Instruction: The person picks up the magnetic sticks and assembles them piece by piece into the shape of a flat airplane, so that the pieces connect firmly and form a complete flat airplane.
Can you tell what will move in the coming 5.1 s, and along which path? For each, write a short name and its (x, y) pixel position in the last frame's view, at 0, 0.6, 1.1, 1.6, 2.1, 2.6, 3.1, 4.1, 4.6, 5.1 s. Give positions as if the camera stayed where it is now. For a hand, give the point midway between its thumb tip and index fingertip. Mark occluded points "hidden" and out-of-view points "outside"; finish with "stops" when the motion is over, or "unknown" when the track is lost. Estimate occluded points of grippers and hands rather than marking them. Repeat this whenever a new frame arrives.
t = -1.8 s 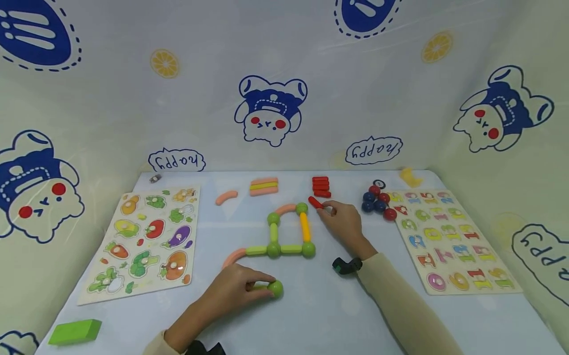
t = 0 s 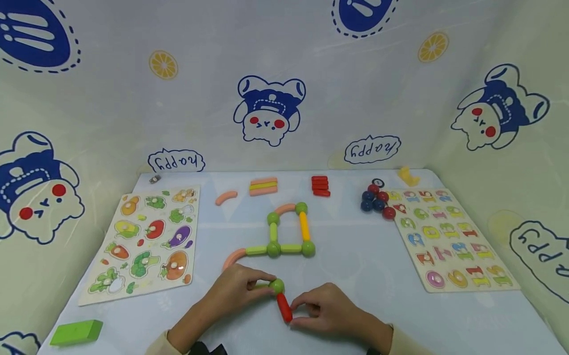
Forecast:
red magnetic ball: (389, 213) (389, 213) (389, 213) (389, 213) (389, 212) (387, 214) (371, 235) (276, 337) (280, 337) (277, 334)
left hand: (274, 288) (274, 288) (274, 288) (275, 288) (274, 289) (275, 289) (275, 289) (276, 287) (276, 287) (272, 300)
right hand: (291, 319) (280, 323) (285, 308) (375, 217) (388, 209) (388, 214) (368, 235) (275, 342) (276, 340) (279, 333)

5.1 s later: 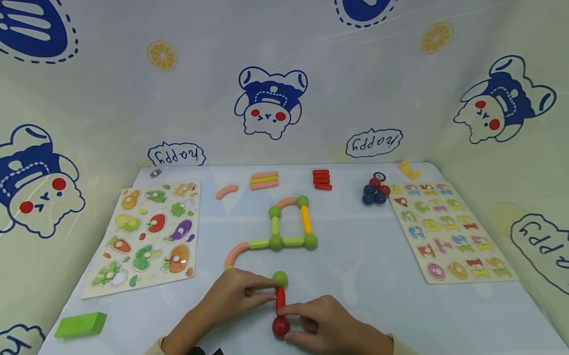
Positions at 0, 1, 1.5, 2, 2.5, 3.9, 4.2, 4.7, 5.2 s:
curved pink magnetic stick: (227, 190) (226, 190) (231, 194) (278, 230) (313, 277) (310, 336) stops
left hand: (275, 293) (279, 329) (279, 330) (280, 330) (282, 328) (291, 333) (299, 341) stops
right hand: (282, 325) (228, 188) (235, 195) (281, 231) (316, 278) (311, 339) (312, 338) (335, 258) (369, 198)

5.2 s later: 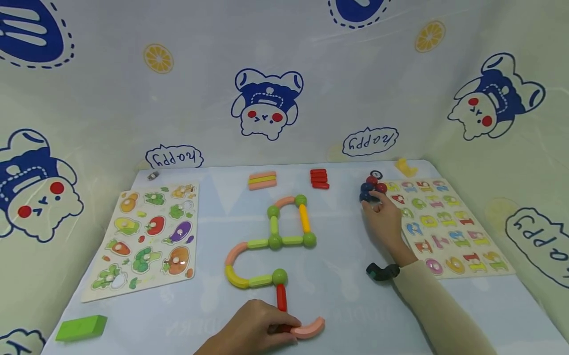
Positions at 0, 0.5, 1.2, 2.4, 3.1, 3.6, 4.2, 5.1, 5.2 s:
dark blue magnetic ball: (365, 197) (359, 205) (351, 213) (326, 310) stops
left hand: (298, 337) (298, 337) (298, 337) (298, 337) (302, 333) (329, 324) (321, 315) stops
right hand: (365, 196) (364, 202) (351, 215) (326, 310) (327, 310) (330, 308) (330, 292) (325, 185) (323, 183)

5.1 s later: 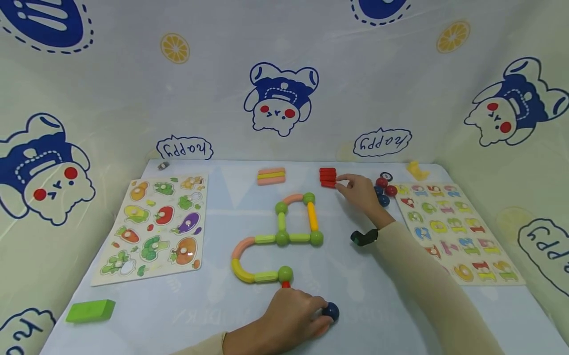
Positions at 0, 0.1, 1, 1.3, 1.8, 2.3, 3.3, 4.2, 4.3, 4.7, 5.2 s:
long straight pink magnetic stick: (271, 180) (271, 180) (268, 180) (270, 181) (284, 190) (327, 247) (327, 281) (328, 283) (329, 284) stops
left hand: (329, 317) (329, 318) (329, 318) (328, 318) (329, 319) (332, 319) (334, 320) (333, 322) (333, 323) (315, 295) (291, 275)
right hand: (334, 184) (332, 182) (273, 181) (275, 184) (289, 197) (329, 255) (330, 290) (328, 288) (330, 289) (338, 286) (328, 274)

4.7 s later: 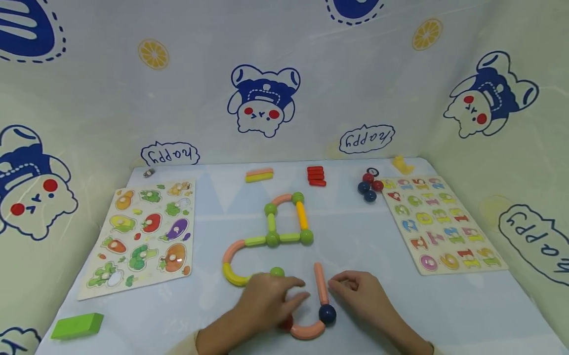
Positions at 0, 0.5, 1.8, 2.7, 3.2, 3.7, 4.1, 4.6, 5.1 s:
dark blue magnetic ball: (370, 195) (370, 195) (370, 195) (371, 193) (362, 207) (318, 253) (313, 260) stops
left hand: (305, 293) (281, 275) (328, 326) (332, 329) (331, 330) (331, 330) (331, 330) (288, 318) (289, 322)
right hand: (328, 283) (318, 271) (331, 248) (372, 192) (361, 206) (319, 254) (312, 260) stops

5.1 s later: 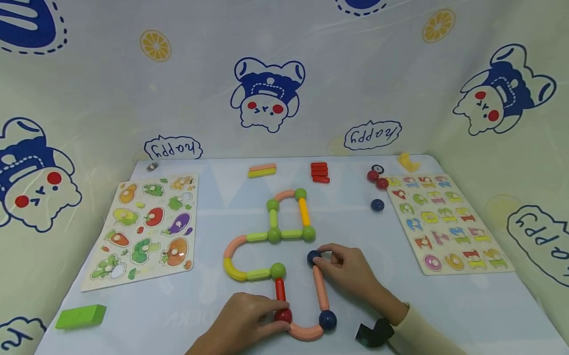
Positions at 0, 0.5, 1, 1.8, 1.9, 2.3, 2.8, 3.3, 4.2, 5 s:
dark blue magnetic ball: (314, 258) (313, 257) (313, 257) (313, 257) (313, 257) (313, 257) (313, 257) (313, 257) (318, 267) (316, 271)
short red magnetic stick: (321, 179) (321, 179) (321, 179) (321, 179) (321, 179) (317, 185) (296, 253) (298, 262) (299, 272) (298, 275)
left hand: (289, 319) (274, 285) (272, 270) (274, 273) (274, 273) (275, 273) (275, 273) (273, 272) (274, 277) (271, 278)
right hand: (314, 258) (327, 239) (334, 200) (323, 182) (323, 182) (320, 189) (301, 255) (300, 263) (310, 269) (309, 271)

